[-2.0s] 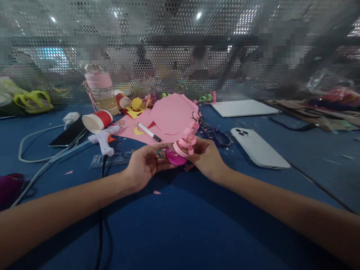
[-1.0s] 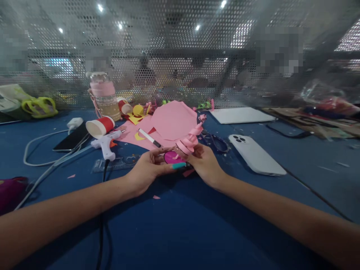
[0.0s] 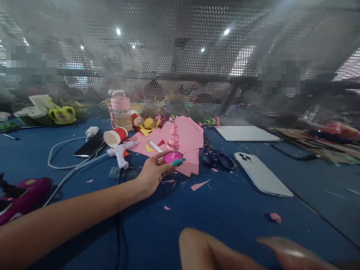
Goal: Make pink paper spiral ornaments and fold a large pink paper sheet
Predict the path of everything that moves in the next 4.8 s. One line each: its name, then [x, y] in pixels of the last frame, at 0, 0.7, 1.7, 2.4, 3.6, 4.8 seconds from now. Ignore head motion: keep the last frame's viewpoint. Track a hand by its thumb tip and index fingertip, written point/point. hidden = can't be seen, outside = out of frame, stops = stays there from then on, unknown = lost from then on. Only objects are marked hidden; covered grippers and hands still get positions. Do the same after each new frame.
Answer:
pink paper spiral ornament on magenta base: [173, 144] [175, 141] [176, 154] [182, 153] [182, 157] [174, 161]
left hand: [176, 164]/[172, 152] [176, 162]/[174, 149] [185, 172]/[181, 159] [182, 173]/[181, 161] [178, 178]/[178, 145] [179, 162]/[173, 157]

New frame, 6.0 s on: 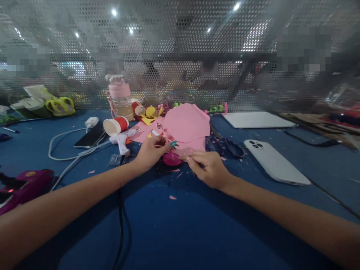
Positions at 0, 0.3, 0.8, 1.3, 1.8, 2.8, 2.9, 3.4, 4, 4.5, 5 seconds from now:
left hand: [174, 144]/[169, 147] [173, 144]/[168, 147] [177, 148]/[173, 142] [173, 158]/[170, 145] [174, 152]/[169, 140] [174, 155]/[175, 141] [173, 154]/[174, 142] [174, 154]/[174, 137] [171, 153]/[173, 140] [170, 154]/[169, 140] [169, 154]/[166, 141]
right hand: [187, 158]/[195, 173] [186, 158]/[194, 173] [186, 159]/[195, 173] [185, 153]/[195, 171] [184, 150]/[194, 167] [184, 154]/[193, 169] [185, 155]/[193, 170] [184, 153]/[194, 170] [184, 154]/[197, 171] [183, 160]/[194, 171] [183, 161]/[192, 174]

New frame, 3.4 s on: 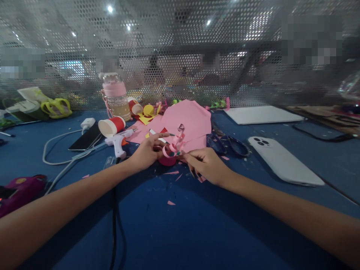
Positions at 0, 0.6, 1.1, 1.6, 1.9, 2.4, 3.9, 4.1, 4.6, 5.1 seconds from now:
pink paper spiral ornament on magenta base: [173, 147] [173, 147] [169, 147] [164, 145] [165, 144] [166, 145] [167, 146] [167, 146] [166, 141] [172, 145]
left hand: [172, 155]/[172, 137] [169, 155]/[171, 140] [168, 156]/[166, 141] [167, 155]/[163, 142] [167, 155]/[164, 142] [167, 156]/[164, 142] [163, 155]/[165, 142] [164, 155]/[166, 142] [167, 149]/[163, 134] [166, 152]/[165, 137]
right hand: [183, 154]/[194, 172] [183, 156]/[197, 174] [182, 161]/[194, 174] [181, 163]/[192, 176] [179, 163]/[185, 175] [180, 163]/[184, 174] [173, 162]/[167, 156] [175, 162]/[169, 160] [190, 140]/[178, 146] [185, 147]/[169, 150]

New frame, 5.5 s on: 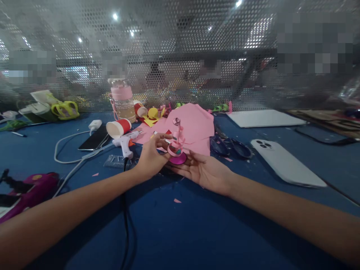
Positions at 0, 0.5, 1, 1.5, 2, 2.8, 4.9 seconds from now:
pink paper spiral ornament on magenta base: [178, 146] [179, 143] [174, 146] [181, 140] [181, 143] [179, 146] [123, 91]
white hot glue gun: [125, 143] [125, 143] [125, 143] [125, 143] [125, 143] [125, 143] [113, 142]
left hand: [172, 152]/[172, 139] [180, 154]/[174, 137] [184, 162]/[174, 138] [175, 142]/[177, 126] [178, 145]/[183, 136] [181, 157]/[181, 141] [118, 112]/[120, 108]
right hand: [186, 152]/[179, 152] [183, 158]/[176, 153] [185, 155]/[180, 150] [185, 156]/[177, 149] [184, 158]/[176, 153] [182, 160]/[180, 161] [113, 159]/[121, 143]

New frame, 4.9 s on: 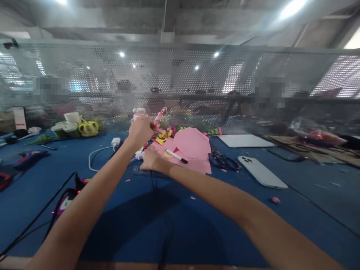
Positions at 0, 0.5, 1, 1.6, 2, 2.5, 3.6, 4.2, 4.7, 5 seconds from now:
pink paper spiral ornament on magenta base: [157, 120] [170, 141] [182, 160] [186, 162] [189, 163] [189, 163] [189, 163] [189, 163] stops
white hot glue gun: [141, 154] [184, 154] [221, 180] [217, 181] [214, 183] [211, 186] [214, 184] [221, 179] [229, 166] [229, 160]
right hand: [141, 168]/[145, 155] [187, 161]/[185, 153] [222, 185]/[217, 182] [218, 186]/[214, 184] [216, 189]/[214, 186] [213, 188]/[213, 188] [214, 189]/[221, 189] [222, 185]/[218, 185] [230, 174]/[223, 174] [232, 164]/[227, 169]

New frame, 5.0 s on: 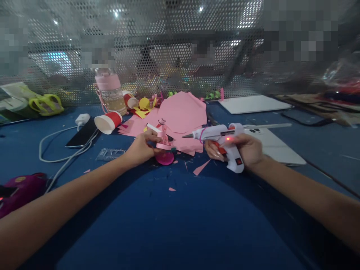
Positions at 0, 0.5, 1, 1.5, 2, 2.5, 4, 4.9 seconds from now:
white hot glue gun: [221, 137] [221, 130] stops
left hand: [165, 151]/[165, 147] [169, 153]/[169, 147] [169, 153]/[167, 147] [170, 155]/[170, 143] stops
right hand: [225, 142]/[218, 149] [223, 132]/[222, 143] [224, 133]/[220, 144] stops

